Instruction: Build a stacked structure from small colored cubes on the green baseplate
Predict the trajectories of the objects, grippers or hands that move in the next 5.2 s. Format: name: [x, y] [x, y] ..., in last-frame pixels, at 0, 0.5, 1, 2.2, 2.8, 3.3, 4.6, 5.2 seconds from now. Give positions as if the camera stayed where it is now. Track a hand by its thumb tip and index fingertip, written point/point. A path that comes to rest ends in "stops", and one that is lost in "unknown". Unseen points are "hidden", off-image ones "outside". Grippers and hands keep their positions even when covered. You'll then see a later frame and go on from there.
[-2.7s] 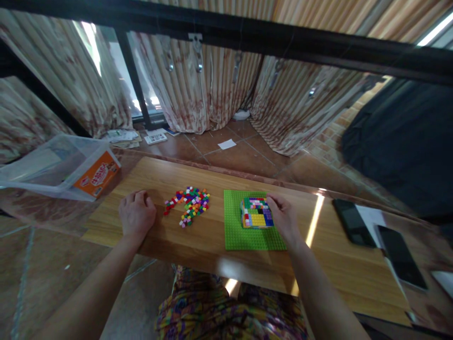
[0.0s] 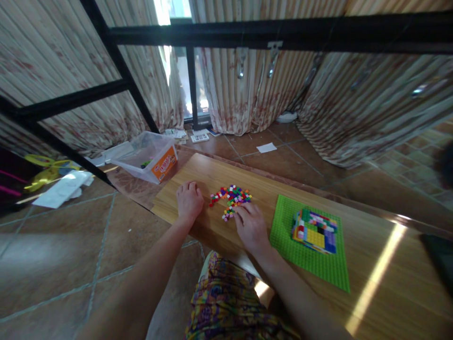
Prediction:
small yellow cube: hidden hidden [239, 207] [336, 231] [341, 227] [333, 222] hidden hidden
right hand: [235, 213]/[229, 211] [234, 208]/[229, 207] [240, 211]/[238, 212] [339, 233]/[332, 230] [345, 228]/[338, 227] [334, 223]/[329, 221] [247, 227]/[240, 223] [248, 224]/[243, 225]

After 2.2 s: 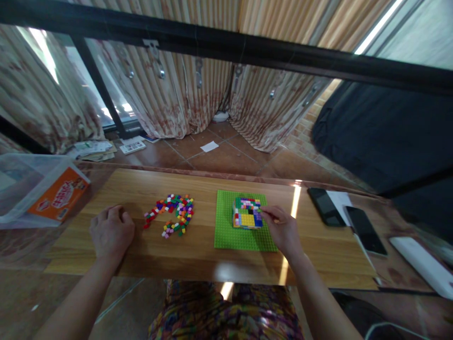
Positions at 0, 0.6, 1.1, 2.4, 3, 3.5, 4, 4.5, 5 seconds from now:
small green cube: hidden hidden hidden [186, 234] [189, 232] [269, 215] [260, 214] stops
right hand: [262, 212]/[259, 211] [264, 207]/[263, 206] [258, 205]/[257, 203] [190, 237]/[183, 237] [191, 234]/[187, 236] [267, 214]/[267, 216] [259, 212]/[262, 214] [258, 211]/[261, 211] [263, 210]/[264, 212]

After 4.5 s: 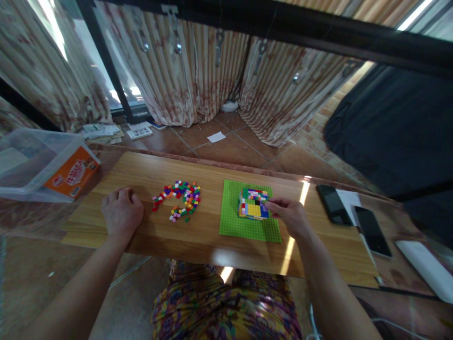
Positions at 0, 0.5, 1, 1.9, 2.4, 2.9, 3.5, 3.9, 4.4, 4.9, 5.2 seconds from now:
small green cube: hidden hidden hidden hidden hidden [186, 221] [261, 213] [264, 203] [261, 203] [262, 201] hidden
right hand: [265, 202]/[267, 203] [271, 202]/[270, 204] [265, 202]/[266, 204] [266, 203]/[266, 204] [229, 225]/[225, 223] [187, 224]/[183, 225] [261, 215]/[257, 213] [265, 202]/[262, 205] [262, 202]/[266, 202] [262, 203]/[266, 201] [279, 195]/[276, 199]

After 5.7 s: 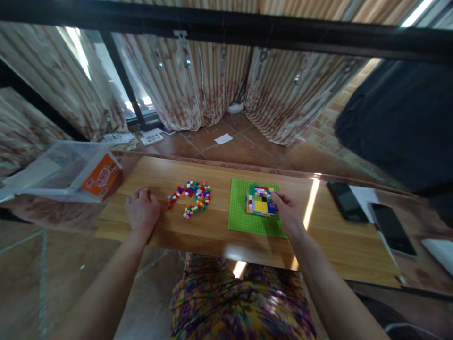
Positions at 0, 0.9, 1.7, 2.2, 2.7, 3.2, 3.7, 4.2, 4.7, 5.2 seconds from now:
small red cube: hidden hidden hidden hidden hidden [204, 189] [203, 201] [257, 222] [281, 208] [269, 199]
right hand: [271, 193]/[269, 194] [202, 212]/[200, 211] [205, 213]/[202, 216] [208, 209]/[203, 210] [204, 201]/[202, 204] [204, 191]/[201, 191] [204, 199]/[205, 201] [257, 220]/[257, 220] [282, 206]/[280, 205] [276, 204]/[268, 200]

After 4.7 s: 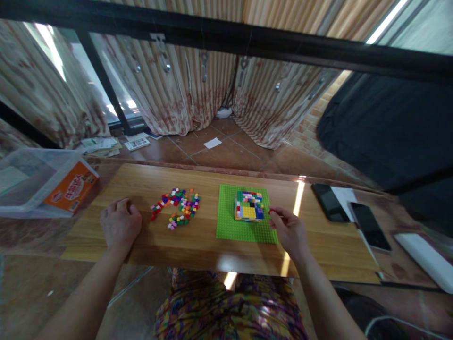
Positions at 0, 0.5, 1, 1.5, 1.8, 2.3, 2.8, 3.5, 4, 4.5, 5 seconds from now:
small red cube: [270, 212] [257, 205] [255, 203] [256, 204] [263, 209] stops
small green cube: hidden hidden hidden hidden hidden hidden hidden hidden [191, 218] [233, 222] [264, 212]
right hand: [269, 211]/[268, 210] [264, 210]/[256, 206] [262, 209]/[254, 204] [262, 210]/[256, 204] [264, 204]/[264, 198] [259, 202]/[259, 199] [268, 201]/[264, 203] [202, 224]/[196, 223] [193, 218]/[190, 219] [237, 226]/[231, 224] [266, 212]/[263, 212]

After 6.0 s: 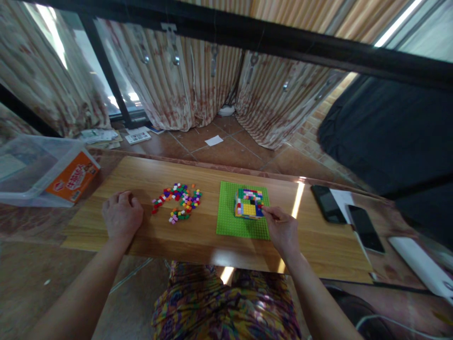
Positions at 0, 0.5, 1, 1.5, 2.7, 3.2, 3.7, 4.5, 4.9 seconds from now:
small dark cube: hidden hidden hidden hidden hidden hidden [186, 220] [260, 206] [257, 204]
right hand: [264, 210]/[260, 211] [268, 210]/[265, 208] [265, 209]/[265, 209] [263, 209]/[266, 208] [264, 208]/[267, 208] [207, 223]/[201, 224] [188, 222]/[185, 225] [263, 209]/[258, 208] [262, 208]/[255, 207]

